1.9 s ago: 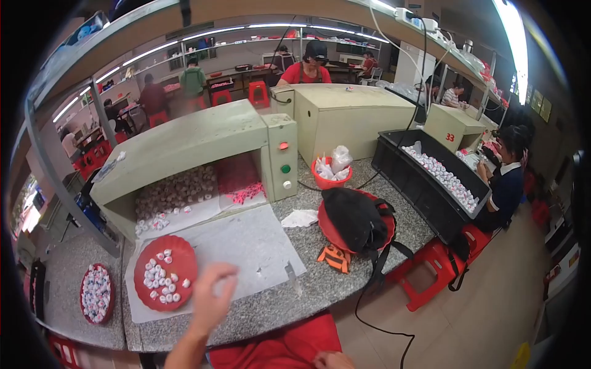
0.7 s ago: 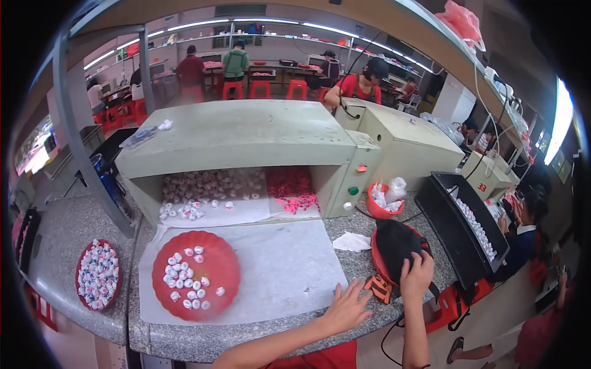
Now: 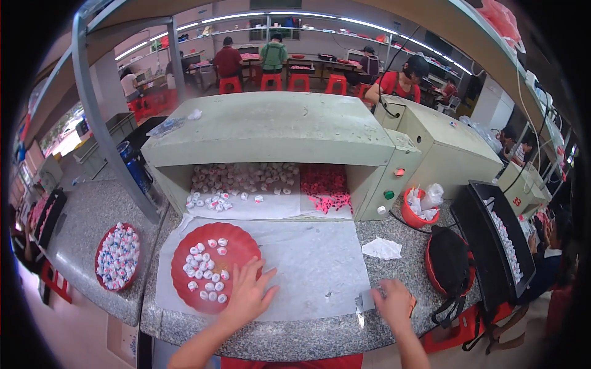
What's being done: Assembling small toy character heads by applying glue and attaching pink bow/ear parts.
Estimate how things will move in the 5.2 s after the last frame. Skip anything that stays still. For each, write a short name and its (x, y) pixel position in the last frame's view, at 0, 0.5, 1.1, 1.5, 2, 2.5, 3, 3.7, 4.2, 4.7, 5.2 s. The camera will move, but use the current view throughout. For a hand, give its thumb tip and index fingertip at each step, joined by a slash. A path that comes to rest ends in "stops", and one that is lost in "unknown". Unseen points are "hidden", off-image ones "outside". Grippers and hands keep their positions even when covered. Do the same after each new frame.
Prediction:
red scalloped plate: (216, 267) (216, 267) (216, 267) (216, 267) (216, 267) (216, 267) (221, 266) (233, 203) (231, 287) (208, 255) (208, 255)
small metal blade: (359, 311) (359, 311) (359, 311) (359, 311) (359, 311) (359, 311) (359, 311) (359, 311) (359, 311) (359, 311) (370, 297)
handful of pink bow parts: hidden hidden (340, 210) (337, 265) (335, 266) (335, 266) (335, 266) (335, 266) (335, 266) (335, 266) (336, 273)
left hand: (275, 290)/(273, 272) (323, 181)/(312, 168) (350, 215)/(342, 211) (342, 276)/(337, 254) (230, 164)/(223, 158) (257, 181)/(251, 174) (188, 267)/(174, 249) (197, 195)/(204, 201) (210, 230)/(205, 224) (227, 187)/(222, 182) (349, 263)/(351, 245)
right hand: (374, 293)/(382, 284) (355, 302)/(357, 291) (359, 276)/(361, 266) (324, 212)/(330, 212) (384, 217)/(389, 225) (390, 214)/(391, 225) (275, 279)/(264, 272) (255, 203)/(253, 197) (281, 320)/(262, 314) (311, 290)/(312, 278) (369, 310)/(373, 304)

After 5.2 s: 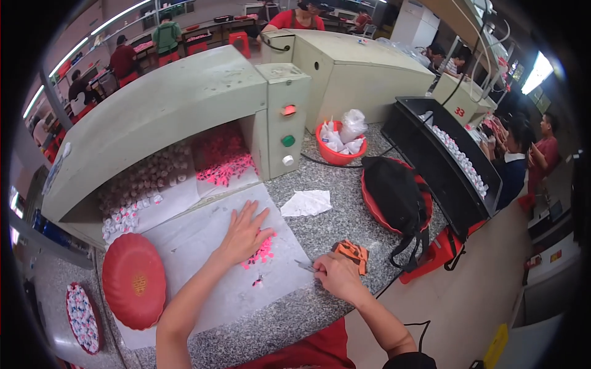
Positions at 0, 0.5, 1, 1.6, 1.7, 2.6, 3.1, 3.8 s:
small metal blade: (307, 267) (320, 264) (320, 264) (320, 264) (320, 264) (311, 330) (287, 345) (275, 347)
small plastic glue bottle: hidden hidden (326, 133) (274, 258) (276, 273) outside (288, 368) (292, 366)
left hand: (271, 234)/(268, 212) (268, 246)/(264, 222) (280, 253)/(270, 227) (265, 264)/(269, 250) (263, 284)/(265, 273) (276, 352)/(288, 349) (278, 347)/(288, 345) (282, 346)/(291, 344)
right hand: (315, 276)/(317, 269) (347, 188)/(350, 188) (325, 133)/(329, 133) (274, 265)/(279, 253) (264, 286)/(268, 274) (318, 326)/(307, 325) (301, 343)/(292, 339) (297, 348)/(285, 343)

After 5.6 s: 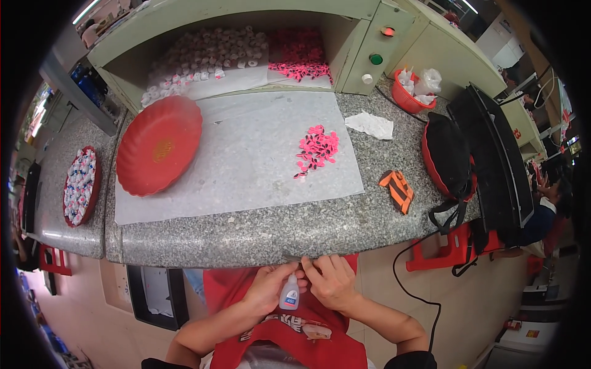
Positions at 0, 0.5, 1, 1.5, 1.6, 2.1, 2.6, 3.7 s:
small metal blade: (294, 258) (300, 260) (306, 261) (302, 258) (301, 257) (308, 236) (306, 259) hidden
small plastic glue bottle: (290, 292) (301, 315) (299, 292) (304, 294) (300, 295) (299, 299) (304, 294) (386, 121)
left hand: (293, 263)/(302, 267) (307, 283)/(311, 289) (295, 264)/(305, 267) (298, 267)/(305, 268) (297, 267)/(304, 269) (299, 270)/(306, 271) (298, 270)/(305, 269) (334, 159)/(331, 137)
right hand: (314, 272)/(306, 260) (334, 232)/(332, 222) (327, 269)/(319, 261) (323, 271)/(314, 259) (324, 270)/(313, 259) (328, 256)/(316, 245) (329, 272)/(317, 263) (372, 120)/(373, 117)

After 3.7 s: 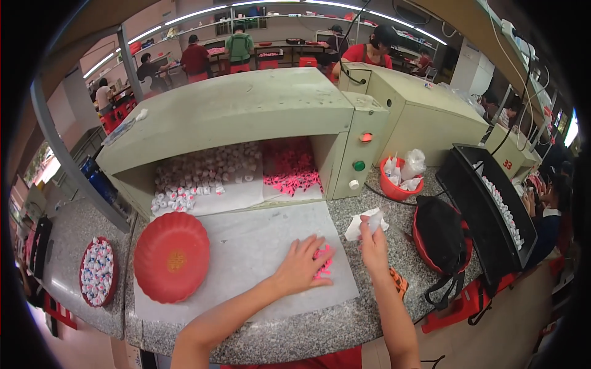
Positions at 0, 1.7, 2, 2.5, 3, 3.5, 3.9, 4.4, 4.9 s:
small plastic glue bottle: (374, 222) (353, 198) (362, 199) (362, 206) (348, 236) (319, 256) (309, 257) (310, 285) (301, 306)
handful of white toy heads: hidden hidden hidden (236, 223) (241, 236) stops
white toy head with pink bow: hidden hidden hidden hidden (260, 272) (246, 287) (258, 274) stops
left hand: (329, 270)/(324, 251) (318, 184)/(332, 182) (212, 186)/(211, 181) (249, 244)/(250, 236) (256, 291)/(263, 278) (243, 295)/(240, 280) (250, 276)/(260, 265) (262, 285)/(262, 265) (259, 290)/(251, 269)
right hand: (360, 226)/(362, 220) (342, 187)/(346, 193) (342, 188)/(346, 191) (351, 199)/(348, 204) (329, 236)/(333, 232) (311, 264)/(309, 251) (304, 268)/(300, 252) (307, 292)/(311, 270) (298, 309)/(298, 291)

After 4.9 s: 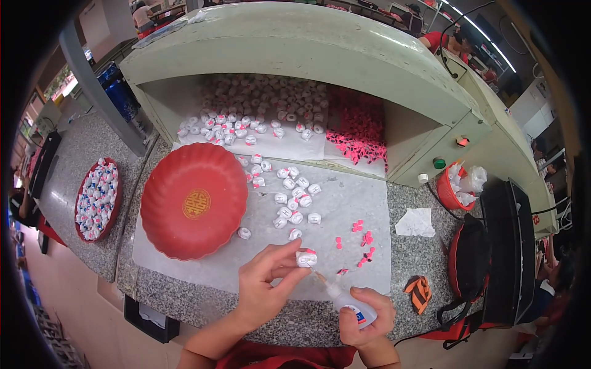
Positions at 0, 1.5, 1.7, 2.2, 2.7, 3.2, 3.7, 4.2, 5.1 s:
small plastic glue bottle: (351, 307) (354, 351) (354, 352) (355, 357) (359, 356) (357, 357) (352, 359) (402, 264) (401, 261)
white toy head with pink bow: (307, 258) (307, 286) (306, 287) (308, 289) (310, 288) (311, 288) (307, 287) (290, 244) (279, 224)
left hand: (301, 271)/(300, 246) (304, 300)/(298, 274) (305, 301)/(300, 276) (305, 302)/(301, 278) (308, 302)/(303, 278) (307, 301)/(303, 278) (303, 301)/(300, 279) (288, 253)/(286, 232) (281, 229)/(277, 217)
right hand: (345, 309)/(354, 291) (337, 341)/(357, 330) (338, 344)/(355, 331) (336, 344)/(357, 335) (338, 344)/(359, 334) (339, 344)/(358, 335) (335, 345)/(351, 336) (392, 264)/(403, 258) outside

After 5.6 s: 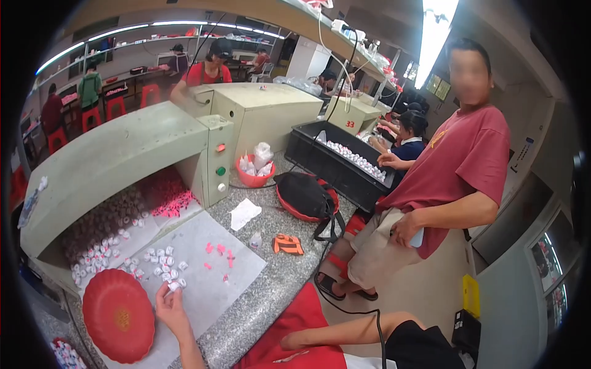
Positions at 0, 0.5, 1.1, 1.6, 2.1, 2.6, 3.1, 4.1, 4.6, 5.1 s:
white toy head with pink bow: (174, 286) (174, 288) hidden hidden (181, 299) (186, 297) (192, 297) (204, 298) stops
orange lighter: hidden hidden hidden (338, 196) (325, 207) (301, 210) hidden hidden hidden hidden
left hand: (178, 290)/(168, 283) (180, 294)/(169, 286) (182, 297)/(174, 291) (184, 301)/(174, 294) (188, 301)/(179, 295) (188, 302)/(178, 292) (197, 298)/(188, 289) (207, 305)/(197, 294) stops
right hand: (282, 350)/(279, 352) (292, 350)/(294, 346) (302, 332)/(294, 327) (329, 202)/(323, 198) (311, 211)/(313, 210) (301, 206)/(294, 221) (282, 216)/(282, 240) (270, 217)/(278, 231) stops

